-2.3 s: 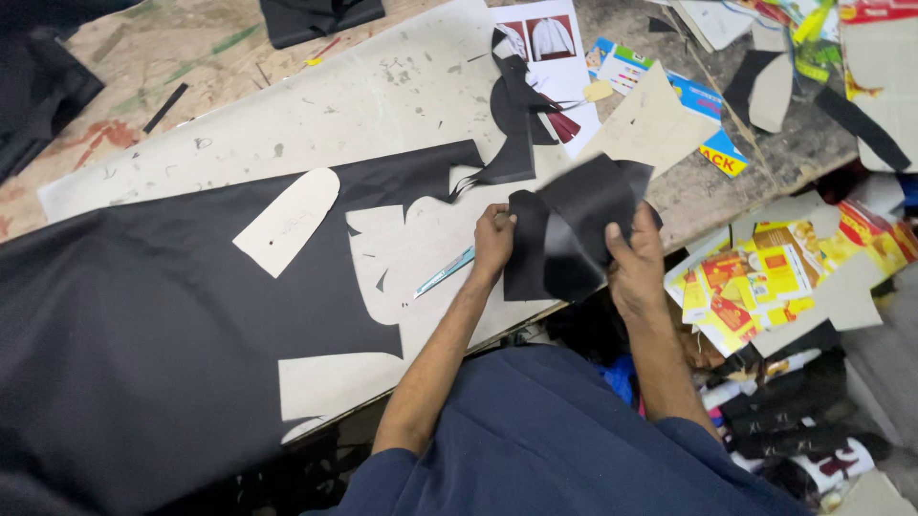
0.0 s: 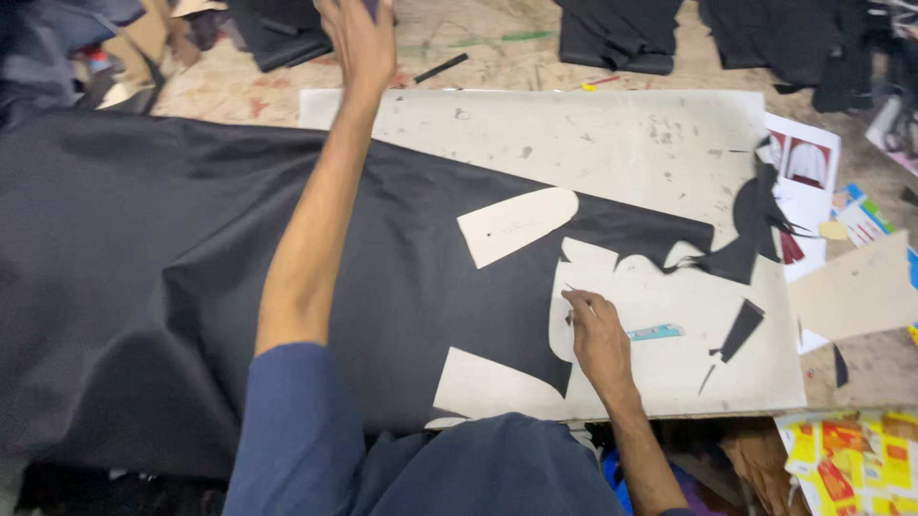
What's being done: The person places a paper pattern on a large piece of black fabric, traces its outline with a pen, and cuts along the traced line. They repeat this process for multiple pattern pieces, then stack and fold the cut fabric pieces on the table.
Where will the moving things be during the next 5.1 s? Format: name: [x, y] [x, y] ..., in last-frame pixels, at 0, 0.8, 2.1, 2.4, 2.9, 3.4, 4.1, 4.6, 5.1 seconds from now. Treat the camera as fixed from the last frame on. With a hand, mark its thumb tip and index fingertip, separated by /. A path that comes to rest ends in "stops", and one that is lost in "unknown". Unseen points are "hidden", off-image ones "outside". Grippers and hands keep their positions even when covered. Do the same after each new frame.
large black fabric sheet: [215, 272] [215, 272] [270, 251] [277, 245] [340, 215] stops
rounded paper pattern: [516, 225] [572, 314] [794, 274] [794, 274] [794, 274] [794, 274] [794, 274] [777, 280] [913, 479]
teal utility knife: [653, 333] [653, 333] [576, 200] [572, 236] [707, 317] [805, 362] [894, 359] stops
black fabric offcut strip: [645, 234] [645, 234] [645, 234] [645, 234] [667, 236] outside [818, 165] stops
curved black fabric scrap: [753, 222] [753, 222] [753, 222] [753, 222] [753, 222] [753, 222] [744, 213] [852, 144] [837, 158]
left hand: [411, 36]/outside [568, 288]/[591, 277] [555, 202]/[607, 200] [554, 207]/[593, 209] [643, 229]/[642, 205] outside [737, 191]/[735, 176] [836, 144]/[818, 99] [786, 283]/[802, 245]
right hand: [581, 320]/[570, 296] [609, 319]/[618, 299] [572, 209]/[577, 217] [567, 254]/[569, 260] [705, 340]/[692, 332] [796, 371]/[782, 372] [814, 306]/[851, 280] [822, 278]/[844, 259] [873, 473]/[887, 488]

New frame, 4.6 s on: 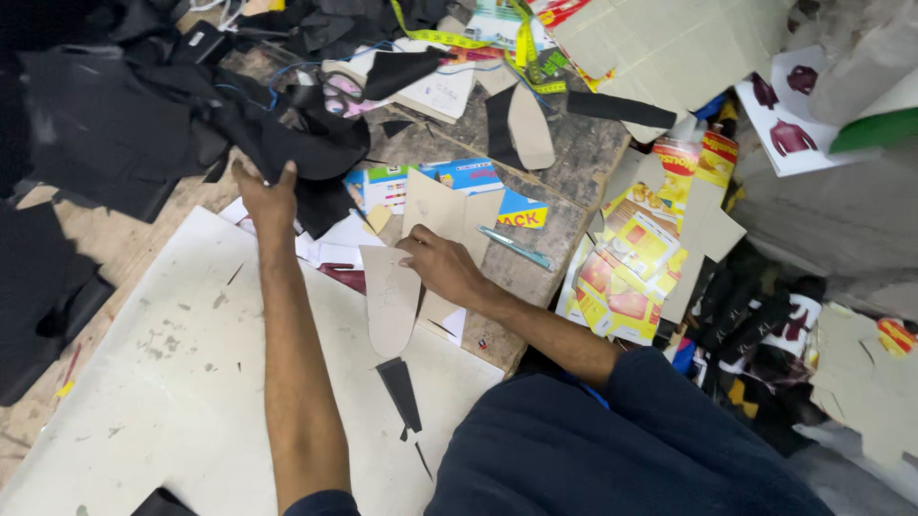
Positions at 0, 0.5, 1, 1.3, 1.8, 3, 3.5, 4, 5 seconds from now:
large black fabric sheet: [162, 505] [162, 505] [162, 505] [162, 505] [162, 505] outside outside outside outside
rounded paper pattern: [390, 298] [652, 229] stops
curved black fabric scrap: [308, 140] [328, 145] [328, 145] [328, 145] hidden hidden hidden hidden hidden
small black wedge scrap: [399, 393] [399, 393] [399, 393] [399, 393] [399, 393] [399, 393] [399, 393] [399, 393] [449, 409]
left hand: [296, 160]/[239, 149] [383, 314]/[349, 287] [402, 429]/[382, 413] outside outside outside outside outside [331, 484]/[297, 457]
right hand: [408, 264]/[399, 237] [630, 273]/[650, 266] [560, 290]/[560, 274] [427, 352]/[420, 342] [338, 511]/outside [345, 451]/[330, 453] [339, 484]/[318, 487] [341, 493]/[319, 495] [455, 393]/[451, 384]

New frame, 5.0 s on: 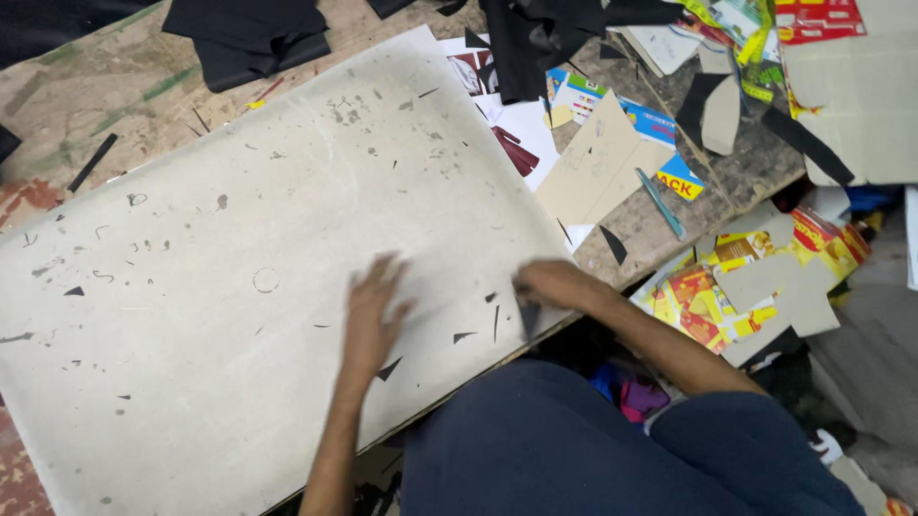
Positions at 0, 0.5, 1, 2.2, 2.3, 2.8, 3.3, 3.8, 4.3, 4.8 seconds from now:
stack of black fabric pieces: outside outside outside [327, 219] [345, 190] [394, 182] stops
long black fabric panel: hidden hidden hidden hidden hidden [381, 147] [346, 118] [290, 374] [297, 371] [239, 415]
left hand: [409, 308]/[397, 269] [510, 331]/[500, 298] [434, 305]/[450, 289] [420, 172]/[373, 163] [415, 173]/[360, 166] [443, 203]/[424, 175] [317, 142]/[328, 116] [201, 471]/[232, 418] [329, 407]/[293, 381] outside/[106, 499]
right hand: [534, 306]/[531, 299] [502, 76]/[472, 52] outside [393, 170]/[354, 144] [407, 162]/[387, 130] [481, 218]/[497, 179] [505, 265]/[498, 235] [468, 329]/[452, 319] [356, 366]/[348, 329] [292, 362]/[285, 334]

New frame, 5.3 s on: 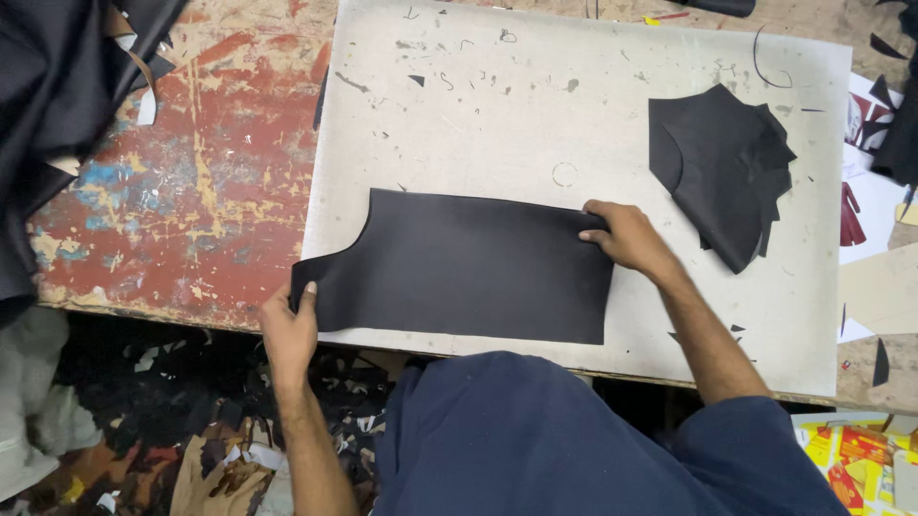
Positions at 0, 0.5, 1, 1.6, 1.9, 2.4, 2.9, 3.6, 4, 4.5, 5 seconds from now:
stack of black fabric pieces: [721, 172] [721, 172] [721, 172] [706, 170] [698, 167] [700, 160] [701, 161] [726, 132] [515, 237] [526, 218] [536, 215]
long black fabric panel: [466, 268] [530, 176] [529, 192] [519, 189] [515, 186] [521, 186] [521, 189] [531, 187] [542, 151] [545, 136] [548, 130]
left hand: [314, 283]/[311, 277] [493, 314]/[499, 313] [505, 331]/[508, 326] [490, 319]/[490, 314] [479, 311]/[476, 306] [475, 308]/[469, 303] [480, 312]/[475, 306] [498, 318]/[505, 309] [494, 309]/[499, 307] [541, 270]/[536, 236] [500, 235]/[516, 213]
right hand: [579, 233]/[585, 207] [540, 95]/[540, 39] [500, 210]/[522, 163] [773, 186]/[779, 205] [711, 188]/[752, 196] [691, 188]/[748, 172] [691, 189]/[728, 195] [687, 157]/[703, 139] [547, 271]/[526, 236] [551, 264]/[553, 249] [562, 240]/[561, 196]

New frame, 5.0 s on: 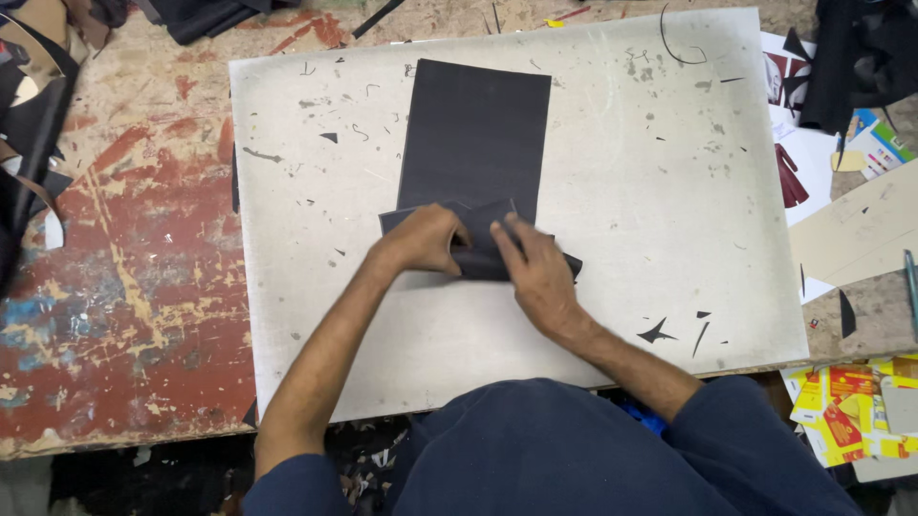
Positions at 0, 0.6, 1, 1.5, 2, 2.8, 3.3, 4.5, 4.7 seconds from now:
stack of black fabric pieces: [480, 247] [482, 225] [494, 210] [483, 178] [494, 163] [493, 123] [502, 92] [726, 213] [822, 110]
long black fabric panel: [473, 158] [476, 149] [477, 137] [479, 123] [480, 115] [487, 99] [501, 93] [723, 213] [821, 110]
left hand: [451, 271]/[463, 244] [453, 251]/[459, 208] [445, 227]/[452, 196] [454, 204]/[457, 159] [447, 175]/[449, 138] [461, 146]/[461, 104] [471, 93]/[455, 31] [751, 236]/[703, 196] [759, 252]/[696, 207]
right hand: [513, 263]/[499, 223] [470, 258]/[483, 212] [468, 251]/[471, 190] [463, 222]/[478, 164] [461, 213]/[472, 142] [475, 169]/[490, 90] [486, 131]/[503, 72] [713, 280]/[785, 228] [788, 144]/[872, 87]

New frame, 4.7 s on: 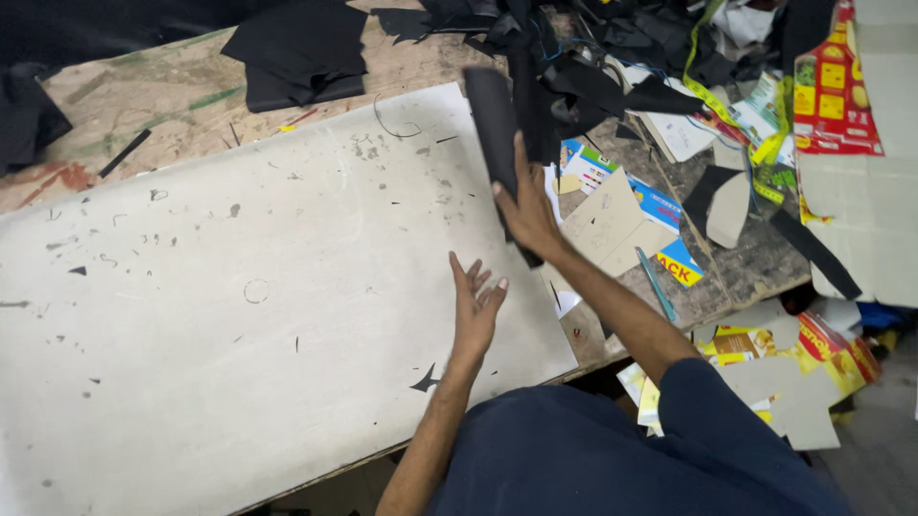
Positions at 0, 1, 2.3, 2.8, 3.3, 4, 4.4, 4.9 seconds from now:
stack of black fabric pieces: [502, 158] [500, 100] stops
long black fabric panel: [502, 158] [500, 100] stops
stack of black fabric pieces: [298, 52] [292, 44] [366, 259] [431, 275] [417, 258] stops
long black fabric panel: hidden hidden hidden [408, 253] [232, 275] [216, 336] [193, 361] outside
left hand: [501, 283]/[449, 255] [384, 364]/[340, 363] [408, 307]/[353, 274] [490, 273]/[469, 252] [189, 336]/[164, 320] [221, 415]/[196, 414] [222, 420]/[184, 414] [175, 417]/[129, 388]
right hand: [496, 187]/[525, 134] [329, 86]/[285, 48] [427, 285]/[414, 253] [492, 311]/[489, 299] [461, 355]/[445, 343] [273, 277]/[277, 250] [220, 303]/[219, 305] outside

